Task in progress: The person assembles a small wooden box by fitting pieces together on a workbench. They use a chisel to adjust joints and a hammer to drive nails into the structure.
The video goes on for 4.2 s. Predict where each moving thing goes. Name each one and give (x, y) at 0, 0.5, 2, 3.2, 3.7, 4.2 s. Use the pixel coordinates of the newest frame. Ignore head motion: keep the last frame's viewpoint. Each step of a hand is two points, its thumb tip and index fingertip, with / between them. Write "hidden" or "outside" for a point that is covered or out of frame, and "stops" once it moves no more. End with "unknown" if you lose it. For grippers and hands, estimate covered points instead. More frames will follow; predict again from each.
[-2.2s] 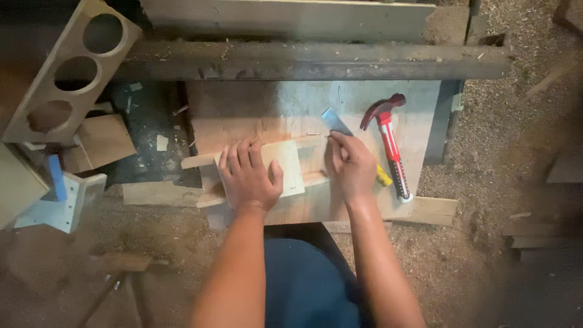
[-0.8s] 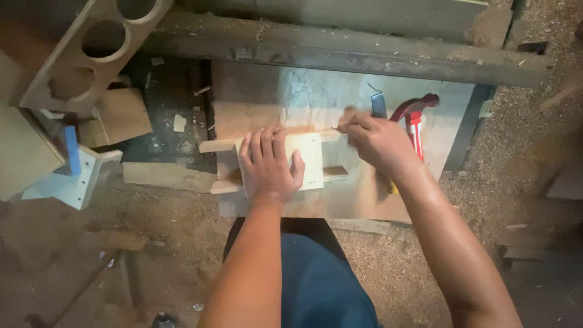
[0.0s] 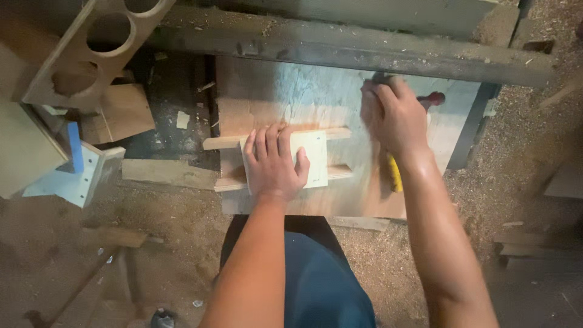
yellow-handled chisel: (392, 157) (390, 147) (374, 215) (370, 221) (373, 211) (363, 206)
small wooden box assembly with protruding sides: (284, 161) (284, 160) (285, 155) (284, 151) (285, 152) (287, 145)
left hand: (301, 151)/(286, 127) (301, 150)/(284, 125) (304, 152)/(284, 125) (305, 148)/(284, 121) (307, 150)/(287, 121) (306, 142)/(279, 113)
right hand: (368, 99)/(372, 91) (372, 179)/(387, 167) (368, 207)/(376, 192) (363, 207)/(371, 193) (371, 200)/(375, 189) (358, 198)/(367, 186)

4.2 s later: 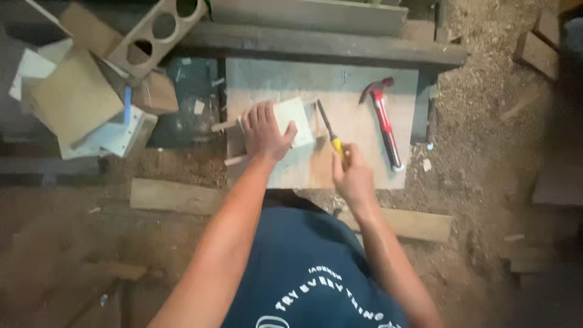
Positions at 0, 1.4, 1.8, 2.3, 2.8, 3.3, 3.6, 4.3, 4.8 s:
yellow-handled chisel: (332, 136) (345, 120) (338, 116) (354, 114) (342, 114) (329, 113) (330, 110) (321, 113) (324, 111)
left hand: (292, 124)/(270, 103) (294, 138)/(274, 105) (294, 138)/(275, 104) (294, 137)/(274, 104) (295, 137)/(276, 103) (294, 137)/(275, 104) (295, 136)/(275, 104) (295, 136)/(274, 102) (296, 166)/(275, 98)
right hand: (334, 155)/(340, 146) (347, 93)/(347, 112) (334, 95)/(332, 109) (376, 85)/(368, 95) (339, 88)/(343, 106) (325, 95)/(329, 113) (326, 91)/(330, 110) (311, 93)/(319, 110) (303, 78)/(308, 97)

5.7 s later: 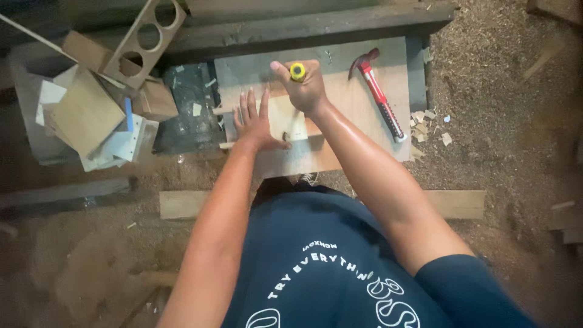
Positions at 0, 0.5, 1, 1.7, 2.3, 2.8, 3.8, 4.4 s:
yellow-handled chisel: (296, 94) (299, 93) (290, 107) (315, 112) (319, 127) (273, 130) (293, 157) (315, 155)
small wooden box assembly with protruding sides: (272, 121) (271, 122) (277, 130) (261, 137) (265, 128) (267, 124) (270, 132) (284, 132)
left hand: (288, 151)/(264, 91) (284, 149)/(263, 91) (265, 153)/(268, 129) (228, 147)/(213, 131) (220, 150)/(217, 146) (230, 147)/(224, 146) (274, 145)/(269, 122) (285, 140)/(284, 120)
right hand: (276, 65)/(296, 86) (280, 61)/(291, 82) (268, 82)/(287, 96) (315, 92)/(315, 112) (332, 120)/(324, 124) (268, 124)/(269, 132) (288, 156)/(285, 148) (312, 155)/(309, 150)

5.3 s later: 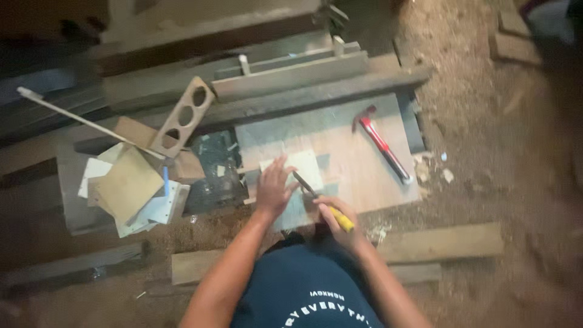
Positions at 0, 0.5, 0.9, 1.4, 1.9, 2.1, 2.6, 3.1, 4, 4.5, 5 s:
yellow-handled chisel: (322, 201) (312, 196) (312, 198) (317, 190) (318, 188) (319, 188) (321, 183) (323, 181) (327, 182) (329, 182) (328, 178)
small wooden box assembly with protruding sides: (291, 175) (288, 183) (288, 182) (290, 184) (290, 182) (291, 181) (289, 181) (282, 185) stops
wooden plank with blue end: (165, 180) (165, 180) (165, 180) (165, 180) (165, 180) (165, 180) (165, 180) (165, 180) (165, 180) (171, 182) (195, 184)
tan square plywood panel piece: (128, 185) (128, 185) (128, 185) (128, 185) (128, 185) (128, 185) (128, 185) (128, 185) (107, 182) (133, 184) (133, 184)
left hand: (299, 185)/(294, 168) (296, 190)/(286, 164) (297, 190)/(283, 162) (297, 188)/(286, 163) (297, 188)/(286, 162) (297, 188)/(286, 161) (292, 190)/(287, 166) (143, 196)/(87, 202) (137, 209)/(103, 173) (171, 197)/(174, 166) (210, 200)/(206, 158)
right hand: (323, 208)/(318, 202) (307, 200)/(304, 199) (307, 200)/(304, 201) (311, 189)/(307, 192) (314, 187)/(309, 190) (315, 186)/(310, 189) (317, 182)/(312, 184) (323, 178)/(315, 181) (327, 179)/(319, 182) stops

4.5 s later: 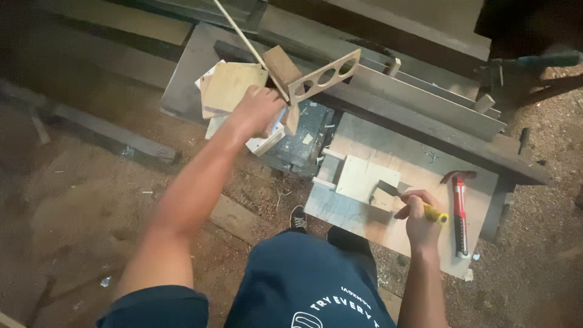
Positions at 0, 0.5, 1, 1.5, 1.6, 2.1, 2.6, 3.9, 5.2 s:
yellow-handled chisel: (411, 201) (413, 197) (416, 199) (424, 161) (420, 158) (408, 150) stops
small wooden box assembly with protruding sides: (367, 182) (367, 182) (367, 182) (367, 182) (367, 182) (367, 182) (367, 182) (367, 182) (383, 168)
wooden plank with blue end: (272, 118) (297, 133) (343, 132) (347, 170) (323, 178) (309, 179) (364, 164) (364, 178) (432, 208)
left hand: (264, 131)/(283, 107) (300, 154)/(322, 116) (344, 163)/(375, 123) (336, 150)/(345, 123) (314, 155)/(329, 127) (281, 137)/(304, 137) (329, 142)/(340, 138) (333, 169)/(330, 164) (360, 183)/(356, 154)
right hand: (414, 199)/(404, 197) (416, 196)/(406, 195) (418, 194)/(408, 194) (438, 166)/(431, 166) (435, 161)/(422, 160) (434, 161)/(417, 159) (408, 186)/(398, 185) (392, 194)/(401, 186) (462, 225)/(471, 217)

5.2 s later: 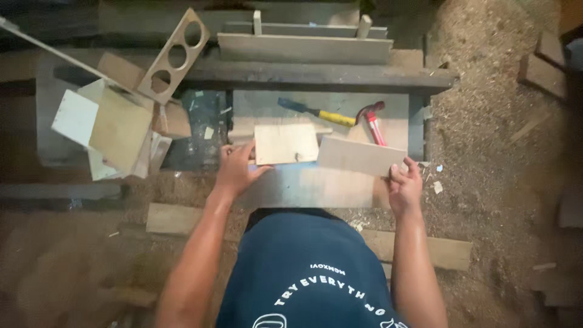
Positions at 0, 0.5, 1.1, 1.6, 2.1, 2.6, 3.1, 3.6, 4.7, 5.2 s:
small wooden box assembly with protruding sides: (285, 145) (285, 149) (276, 152) (284, 159) (281, 163) (284, 163) (287, 162) (282, 155) (274, 143) (273, 143)
wooden plank with blue end: (363, 157) (320, 156) (293, 158) (294, 175) (307, 193) (355, 142) (331, 156) (324, 155) stops
left hand: (272, 166)/(259, 137) (256, 142)/(254, 139) (256, 150)/(257, 149) (261, 174)/(252, 174) (252, 186)/(247, 178) (256, 186)/(250, 182) (260, 188)/(255, 180) (267, 170)/(254, 165) (262, 156)/(250, 149) (262, 156)/(250, 148)
right hand: (393, 164)/(401, 152) (358, 153)/(361, 139) (327, 152)/(342, 137) (326, 170)/(335, 152) (338, 190)/(348, 166) (363, 184)/(369, 169) (337, 191)/(344, 167) (329, 188)/(336, 164) stops

